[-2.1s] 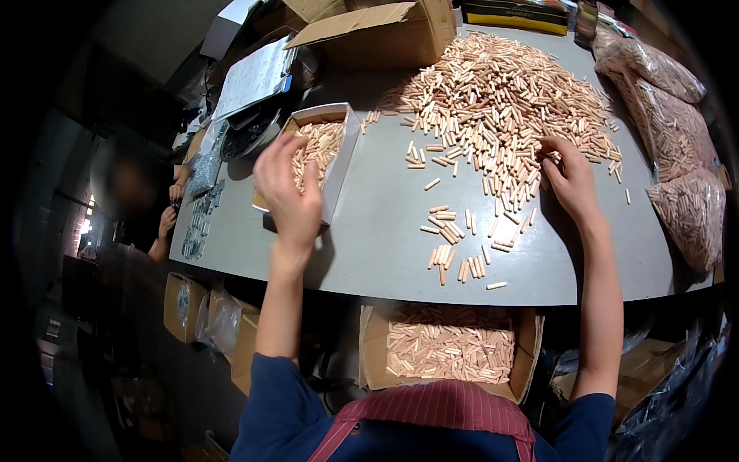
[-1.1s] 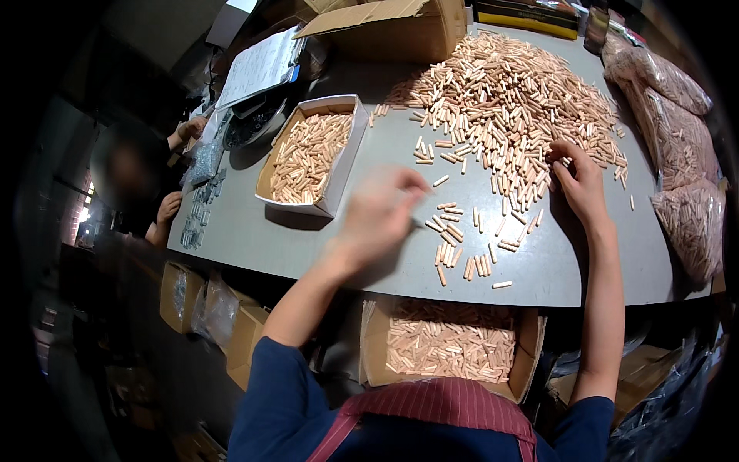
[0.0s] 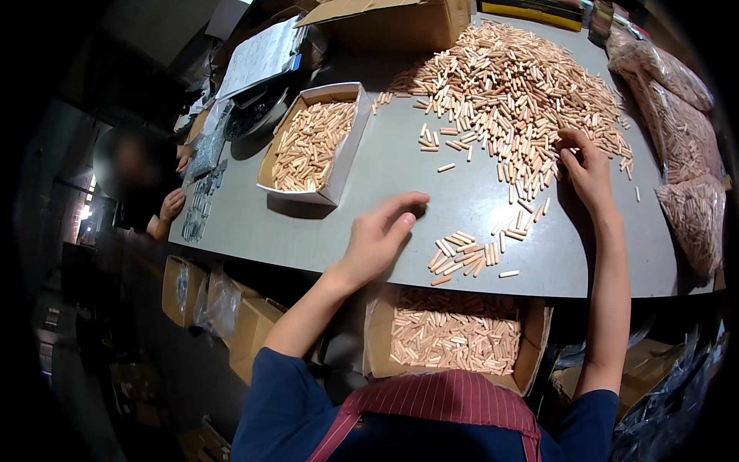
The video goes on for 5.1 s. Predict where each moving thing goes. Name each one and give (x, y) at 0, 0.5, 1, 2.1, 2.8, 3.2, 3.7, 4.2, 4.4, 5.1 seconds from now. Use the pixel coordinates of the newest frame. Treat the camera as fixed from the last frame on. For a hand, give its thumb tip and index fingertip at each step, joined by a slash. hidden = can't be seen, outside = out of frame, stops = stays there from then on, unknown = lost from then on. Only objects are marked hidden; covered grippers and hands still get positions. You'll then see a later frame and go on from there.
bunch of wooden dowels: (464, 255) (466, 258) (475, 252) (479, 292) hidden hidden hidden hidden hidden hidden
bunch of wooden dowels: hidden hidden hidden hidden (525, 185) (519, 179) (473, 227) (472, 216) (487, 232) (476, 250)
left hand: (412, 221)/(424, 202) (412, 266)/(443, 260) (452, 243)/(480, 219) (483, 309)/(514, 275) (541, 251)/(554, 203) (531, 238)/(545, 188) (467, 283)/(485, 229) (463, 232)/(472, 183) (469, 276)/(490, 223) (432, 249)/(448, 223)

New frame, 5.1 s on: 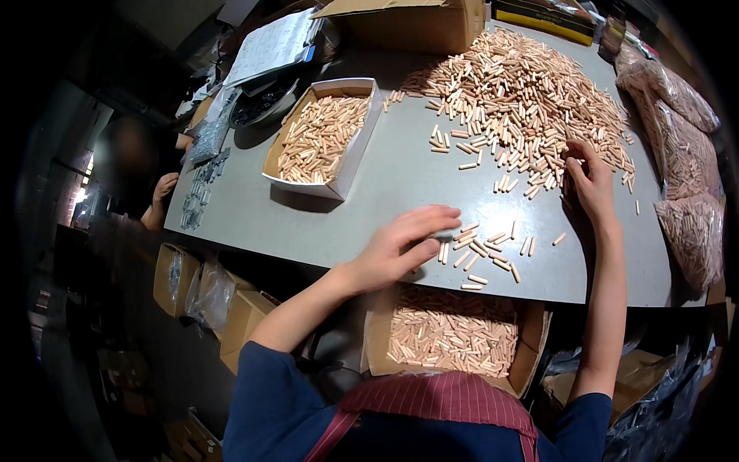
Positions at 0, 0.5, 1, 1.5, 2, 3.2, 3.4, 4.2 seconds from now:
left hand: (440, 248)/(456, 223) (450, 223)/(451, 218) (397, 220)/(406, 198) (431, 302)/(445, 296) (476, 248)/(494, 210) (448, 162)/(441, 151) (349, 107)/(343, 78) (520, 195)/(529, 158)

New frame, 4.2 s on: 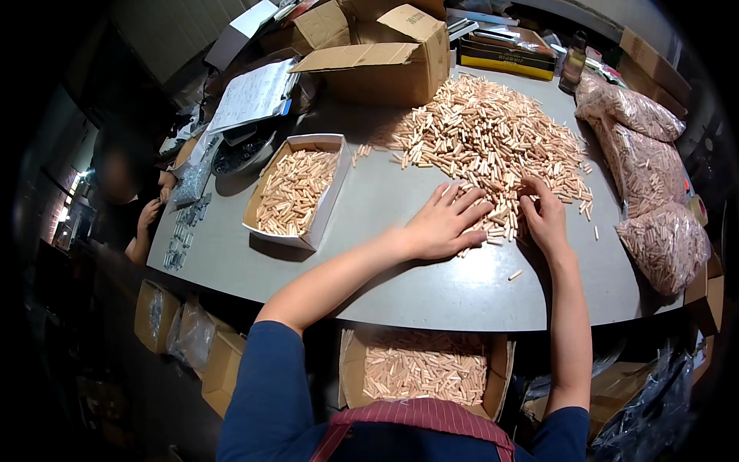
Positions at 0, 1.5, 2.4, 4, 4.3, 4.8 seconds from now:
bunch of wooden dowels: (473, 214) (458, 264) (474, 260) (447, 267) stops
left hand: (478, 237)/(486, 201) (445, 306)/(461, 255) (478, 262)/(475, 247) (425, 270)/(423, 265) (412, 277)/(414, 272) (323, 216)/(320, 190)

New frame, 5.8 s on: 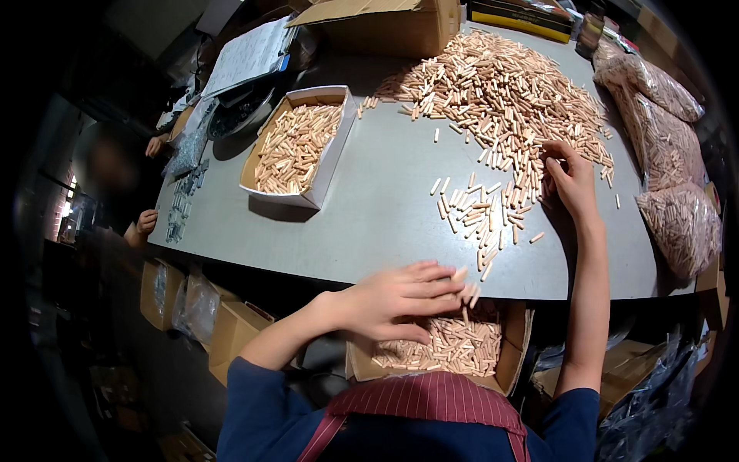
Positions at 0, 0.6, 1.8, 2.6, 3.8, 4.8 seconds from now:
bunch of wooden dowels: (478, 219) (484, 214) (466, 241) (466, 241) (466, 241) hidden
left hand: (429, 339)/(464, 294) (471, 237)/(476, 179) (424, 203)/(428, 172) (413, 164)/(451, 175) (419, 226)/(429, 201) (486, 374)/(487, 371)
right hand: (549, 160)/(543, 147) (550, 154)/(553, 134) (547, 155)/(551, 131) (548, 154)/(546, 142) (548, 157)/(545, 142) (541, 155)/(538, 145)

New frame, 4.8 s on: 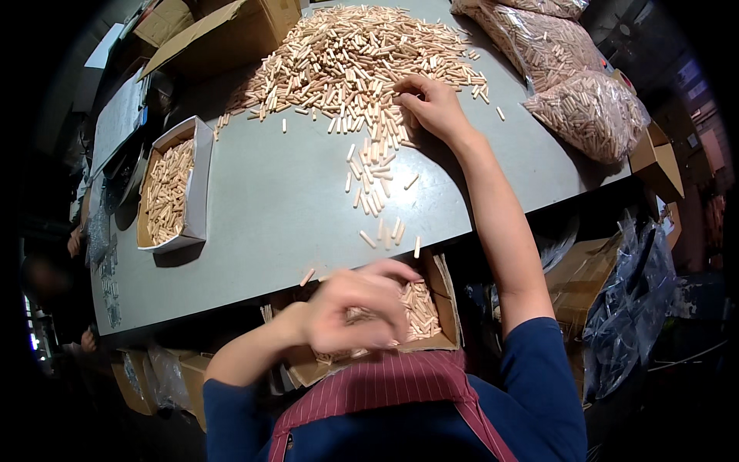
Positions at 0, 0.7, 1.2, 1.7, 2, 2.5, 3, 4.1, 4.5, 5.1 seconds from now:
bunch of wooden dowels: (372, 191) (372, 191) (372, 191) (372, 191) (372, 191) (372, 191) (372, 191) (355, 211) (351, 205) (365, 179)
left hand: (396, 342)/(402, 337) (551, 375)/(509, 366) (562, 431)/(521, 411) (559, 428)/(519, 411) (542, 411)/(511, 390) (546, 402)/(525, 384) (247, 218)/(224, 194) (377, 213)/(345, 177) (371, 211)/(343, 170) (375, 215)/(365, 151)
right hand: (400, 101)/(395, 94) (399, 101)/(393, 97) (397, 95)/(393, 94) (398, 90)/(394, 93) (388, 100)/(385, 99) (392, 98)/(390, 95) (360, 122)/(361, 115) (327, 152)/(322, 135) (331, 154)/(330, 142) (414, 67)/(414, 44)

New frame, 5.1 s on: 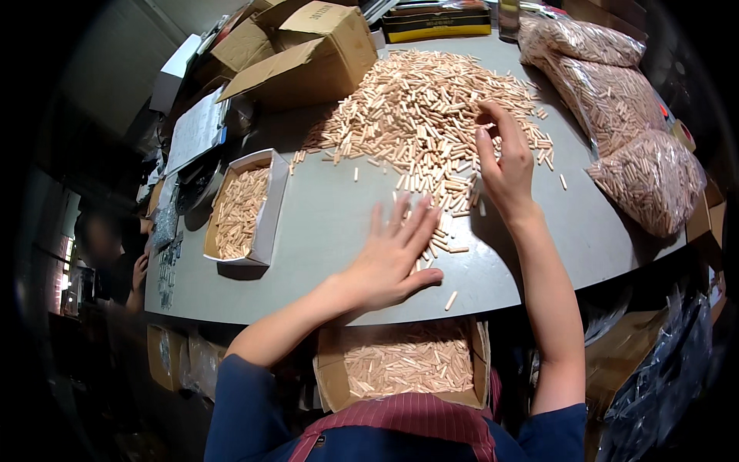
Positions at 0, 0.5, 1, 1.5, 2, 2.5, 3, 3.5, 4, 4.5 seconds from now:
bunch of wooden dowels: (427, 237) (404, 264) (396, 276) (396, 276) (398, 272) (410, 278) (411, 282) hidden hidden hidden
left hand: (432, 273)/(431, 210) (415, 305)/(416, 241) (336, 240)/(333, 211) (364, 253)/(344, 215) (393, 313)/(375, 245) (400, 311)/(407, 247) (408, 235)/(436, 226) (435, 335)/(463, 320) (466, 248)/(482, 211) (462, 187)/(457, 144)
right hand: (482, 132)/(482, 107) (483, 142)/(479, 125) (488, 139)/(486, 124) (489, 139)/(487, 124) (485, 138)/(487, 117) (481, 136)/(482, 120) (482, 135)/(479, 124) (479, 139)/(474, 133) (494, 130)/(495, 113) (485, 134)/(485, 118)

